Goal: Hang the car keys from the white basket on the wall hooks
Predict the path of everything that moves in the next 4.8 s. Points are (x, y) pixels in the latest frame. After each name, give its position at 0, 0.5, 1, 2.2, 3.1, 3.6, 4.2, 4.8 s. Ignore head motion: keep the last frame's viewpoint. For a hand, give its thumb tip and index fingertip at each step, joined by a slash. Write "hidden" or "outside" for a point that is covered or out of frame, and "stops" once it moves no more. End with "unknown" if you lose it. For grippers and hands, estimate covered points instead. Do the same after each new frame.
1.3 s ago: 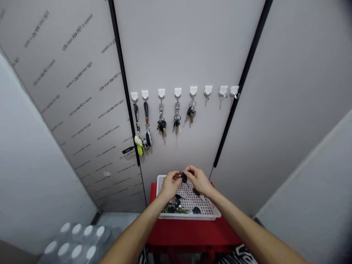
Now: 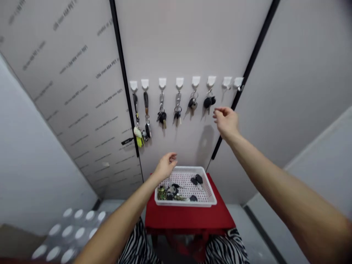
black and silver car key bunch: (173, 190) (173, 189) (174, 189) (185, 184) (227, 92) (221, 102) stops
left hand: (175, 164)/(177, 157) (169, 192)/(171, 190) (172, 184)/(172, 188) (182, 177)/(184, 179) (199, 155)/(202, 152) (199, 149)/(202, 145) (177, 199)/(180, 195) (179, 196)/(181, 195)
right hand: (214, 115)/(211, 114) (178, 189)/(173, 185) (179, 186)/(175, 189) (190, 181)/(187, 183) (233, 86)/(235, 87) (232, 95)/(228, 94) (198, 187)/(192, 185) (195, 183)/(195, 184)

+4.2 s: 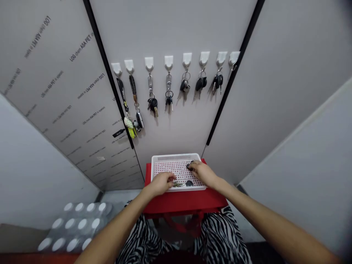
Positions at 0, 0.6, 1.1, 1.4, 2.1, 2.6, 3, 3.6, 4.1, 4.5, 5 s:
large black car keys on ring: (190, 166) (189, 168) (190, 169) (204, 154) (237, 70) (230, 80) stops
left hand: (172, 185)/(176, 180) (175, 181)/(176, 180) (192, 167)/(186, 159) (209, 151)/(204, 148) (244, 86)/(252, 72) (226, 107)/(235, 95) (169, 176)/(173, 169) (159, 84)/(132, 55) (163, 85)/(139, 54) (127, 102)/(113, 96) (126, 97)/(126, 99)
right hand: (193, 171)/(187, 170) (190, 168)/(190, 169) (196, 165)/(190, 159) (210, 145)/(205, 143) (246, 61)/(241, 59) (243, 68)/(238, 68) (196, 159)/(192, 162) (177, 84)/(198, 40) (167, 82)/(187, 41) (151, 94)/(154, 87) (145, 85)/(145, 93)

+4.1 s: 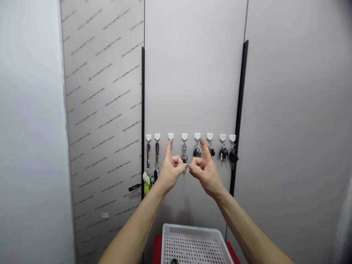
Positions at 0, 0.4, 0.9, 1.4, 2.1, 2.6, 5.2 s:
black lanyard keychain with neon yellow tag: (147, 178) (147, 178) (152, 182) (143, 156) (140, 170) (176, 233) (211, 263)
car key fob with brown leather strap: (156, 170) (156, 170) (155, 173) (150, 144) (150, 160) (188, 223) outside
black and brass keys on metal clip: (170, 163) (170, 163) (169, 159) (175, 156) (196, 218) (210, 260) outside
left hand: (186, 165)/(171, 143) (153, 163)/(143, 156) (153, 159)/(152, 159) (146, 133)/(147, 136) (151, 146)/(148, 150) (188, 204)/(186, 212) (197, 156)/(201, 159)
right hand: (189, 165)/(200, 142) (173, 160)/(174, 153) (169, 153)/(167, 158) (172, 147)/(172, 152) (187, 204)/(191, 211) (201, 242)/(208, 250) (205, 152)/(200, 155)

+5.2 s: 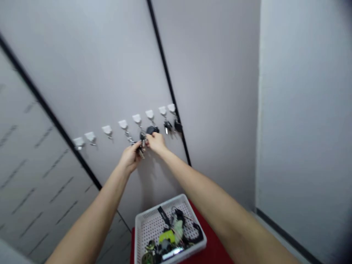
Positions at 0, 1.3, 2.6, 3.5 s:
small silver and black keys on metal clip: (136, 147) (159, 229) hidden hidden
key ring with dark and metal keys: (143, 138) (143, 138) (145, 136) (156, 171)
black-headed car key bunch: (152, 131) (172, 219) hidden hidden
black and silver car key bunch: (168, 127) (168, 127) (165, 114) (168, 168)
left hand: (136, 143)/(141, 144) (164, 240)/(164, 237) (145, 135)/(144, 137) (150, 169)/(154, 167)
right hand: (144, 134)/(143, 140) (166, 197)/(167, 202) (166, 110)/(165, 113) (163, 161)/(161, 162)

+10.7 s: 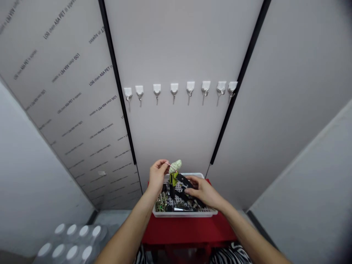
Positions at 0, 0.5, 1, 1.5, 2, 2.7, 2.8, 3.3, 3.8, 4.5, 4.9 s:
black lanyard keychain with neon yellow tag: (175, 174) (169, 175) (152, 161) (131, 134) (135, 140) stops
black and silver car key bunch: hidden hidden hidden hidden hidden (190, 192) (190, 192) (190, 192) (192, 187) (188, 188) (187, 182)
left hand: (169, 163)/(168, 164) (169, 168)/(173, 162) (153, 140)/(157, 139) (120, 105)/(124, 108) (129, 116)/(131, 118) (159, 172)/(160, 166) (164, 182)/(168, 176) (171, 195)/(177, 189) (167, 191)/(171, 191) (165, 188)/(170, 187) (162, 182)/(166, 182)
right hand: (185, 192)/(180, 182) (183, 157)/(179, 156) (148, 134)/(150, 131) (121, 98)/(127, 100) (126, 108)/(131, 111) (189, 183)/(186, 182) (192, 186)/(189, 186) (193, 200)/(188, 190) (196, 186)/(192, 184) (190, 182)/(186, 182) (189, 176)/(185, 174)

